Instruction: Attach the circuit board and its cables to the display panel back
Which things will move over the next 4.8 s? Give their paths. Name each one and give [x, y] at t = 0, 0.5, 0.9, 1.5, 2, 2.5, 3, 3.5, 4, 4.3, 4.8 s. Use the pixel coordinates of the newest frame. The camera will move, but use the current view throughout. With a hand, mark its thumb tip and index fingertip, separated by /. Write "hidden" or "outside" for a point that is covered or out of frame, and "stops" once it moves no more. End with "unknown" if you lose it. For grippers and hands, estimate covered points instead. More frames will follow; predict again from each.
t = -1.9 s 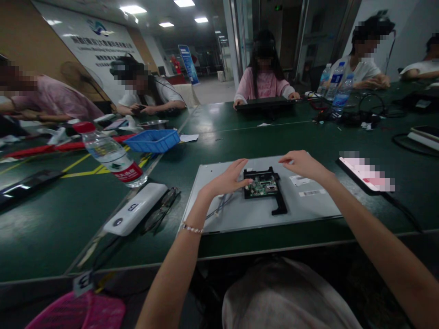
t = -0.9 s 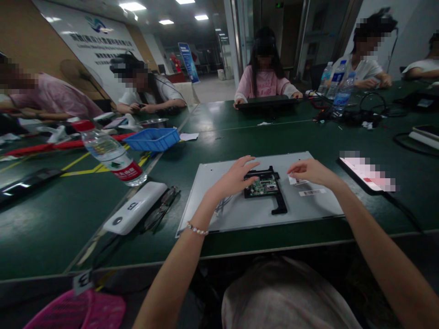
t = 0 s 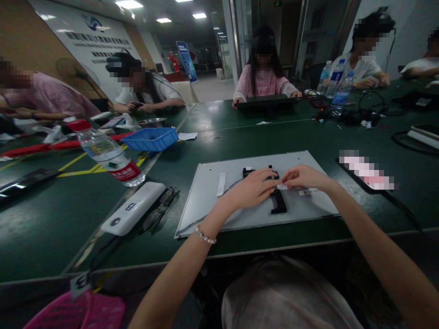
small white tape strip: [282, 186] [283, 188] [282, 188] [282, 187] [282, 186] [288, 183] [289, 180] [291, 178] stops
small white tape square: [248, 168] [248, 168] [248, 168] [248, 168] [248, 169] [249, 169] [249, 167] [250, 167] [257, 164] stops
left hand: [272, 190]/[284, 186] [270, 192]/[282, 190] [271, 192]/[282, 189] [251, 171]/[256, 164] [249, 170]/[251, 169] [247, 169]/[248, 172] [247, 167]/[251, 164] [247, 167]/[250, 167] [256, 162]/[260, 161] [249, 160]/[254, 158] [246, 171]/[251, 169]
right hand: [286, 186]/[283, 184] [285, 188]/[282, 188] [287, 188]/[284, 189] [287, 179]/[285, 180] [284, 188]/[280, 185] [290, 182]/[289, 184] [294, 180]/[292, 180] [296, 177]/[294, 178] [297, 173]/[295, 173] [293, 175]/[291, 172] [297, 177]/[290, 174]

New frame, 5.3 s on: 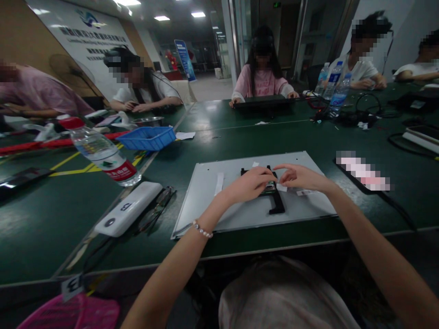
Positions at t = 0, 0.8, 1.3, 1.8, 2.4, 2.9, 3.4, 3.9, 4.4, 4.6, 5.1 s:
small white tape square: [256, 164] [256, 164] [256, 164] [256, 164] [256, 166] [248, 168] [246, 168] [245, 168] [244, 167] [246, 167] hidden
left hand: [265, 184]/[279, 184] [271, 193]/[281, 192] [273, 192]/[281, 192] [268, 187]/[279, 181] [246, 185]/[247, 168] [245, 185]/[248, 171] [245, 186]/[248, 172] [246, 186]/[249, 171] [245, 183]/[245, 166] [243, 176]/[244, 161] [248, 172]/[253, 164]
right hand: [285, 186]/[273, 171] [285, 188]/[273, 180] [285, 187]/[278, 184] [284, 174]/[280, 174] [255, 167]/[255, 166] [251, 168]/[250, 170] [249, 171]/[247, 173] [250, 170]/[247, 173] [250, 170]/[245, 173] [253, 166]/[246, 167] [284, 183]/[278, 182]

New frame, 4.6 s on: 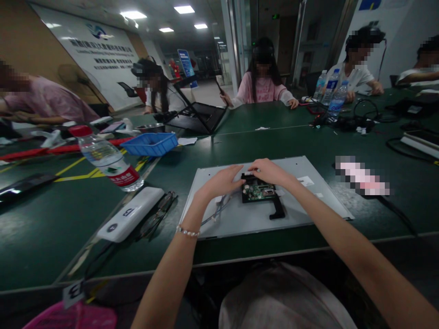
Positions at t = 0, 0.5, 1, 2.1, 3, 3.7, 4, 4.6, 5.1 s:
small white tape strip: [281, 193] [281, 193] [281, 193] [290, 185] stops
left hand: [244, 182]/[245, 167] [248, 177]/[254, 169] [245, 175]/[246, 178] [252, 161]/[252, 164] [245, 202]/[245, 173] [246, 201]/[249, 174] [246, 202]/[250, 175] [248, 203]/[248, 176] [247, 203]/[249, 170]
right hand: [254, 171]/[247, 172] [284, 188]/[279, 187] [284, 192]/[281, 191] [294, 178]/[291, 181] [263, 169]/[258, 165] [251, 171]/[248, 172] [250, 175]/[246, 177] stops

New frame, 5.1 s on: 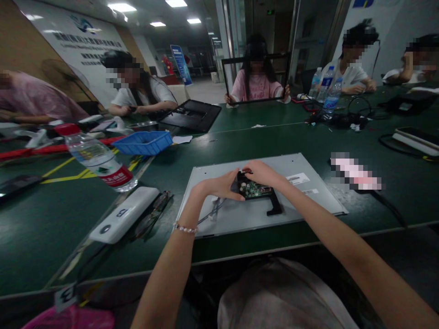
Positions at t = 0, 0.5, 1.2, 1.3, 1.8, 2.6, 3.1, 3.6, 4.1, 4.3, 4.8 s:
small white tape strip: [286, 184] [286, 184] [279, 183] [276, 185] [277, 190] [278, 190] [277, 190] [277, 189] [281, 186] stops
left hand: [243, 201]/[245, 168] [256, 198]/[256, 165] [263, 198]/[276, 179] [265, 197]/[279, 181] [266, 196]/[277, 192] [266, 198]/[277, 191] [247, 187]/[248, 165] [244, 174]/[246, 169] [242, 172]/[244, 167] [241, 172]/[245, 169] [246, 165]/[250, 164]
right hand: [247, 174]/[243, 175] [285, 176]/[281, 175] [283, 183]/[280, 183] [280, 184]/[277, 184] [278, 190]/[276, 189] [280, 189]/[278, 190] [276, 175]/[272, 175] [280, 190]/[275, 187] [286, 186]/[285, 186] [287, 185]/[286, 186] [289, 180]/[286, 179]

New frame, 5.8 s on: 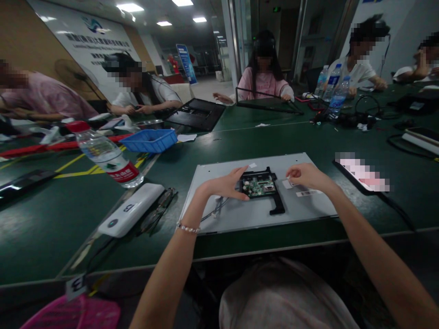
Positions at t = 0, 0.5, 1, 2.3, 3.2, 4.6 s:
small white tape square: [252, 165] [252, 165] [253, 165] [247, 169] stops
right hand: [290, 181]/[286, 179] [263, 166]/[262, 164] [255, 162]/[256, 165] [252, 168]/[248, 169] [252, 169]/[248, 171] [250, 171]/[249, 175]

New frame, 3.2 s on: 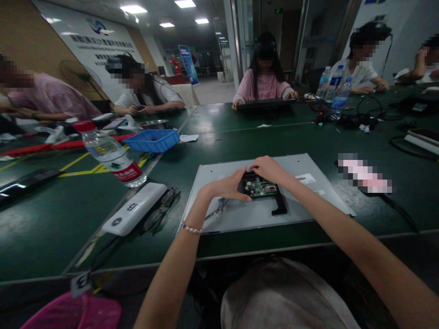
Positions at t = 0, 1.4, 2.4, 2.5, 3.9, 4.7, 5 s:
left hand: [250, 201]/[251, 167] [251, 202]/[250, 167] [250, 201]/[248, 169] [250, 201]/[249, 168] [264, 184]/[271, 172] [275, 195]/[283, 192] [275, 195]/[281, 193]
right hand: [254, 169]/[250, 171] [252, 171]/[251, 175] [253, 172]/[248, 174] [253, 172]/[248, 174] [292, 184]/[288, 183] [285, 188]/[283, 188] [285, 190]/[280, 190]

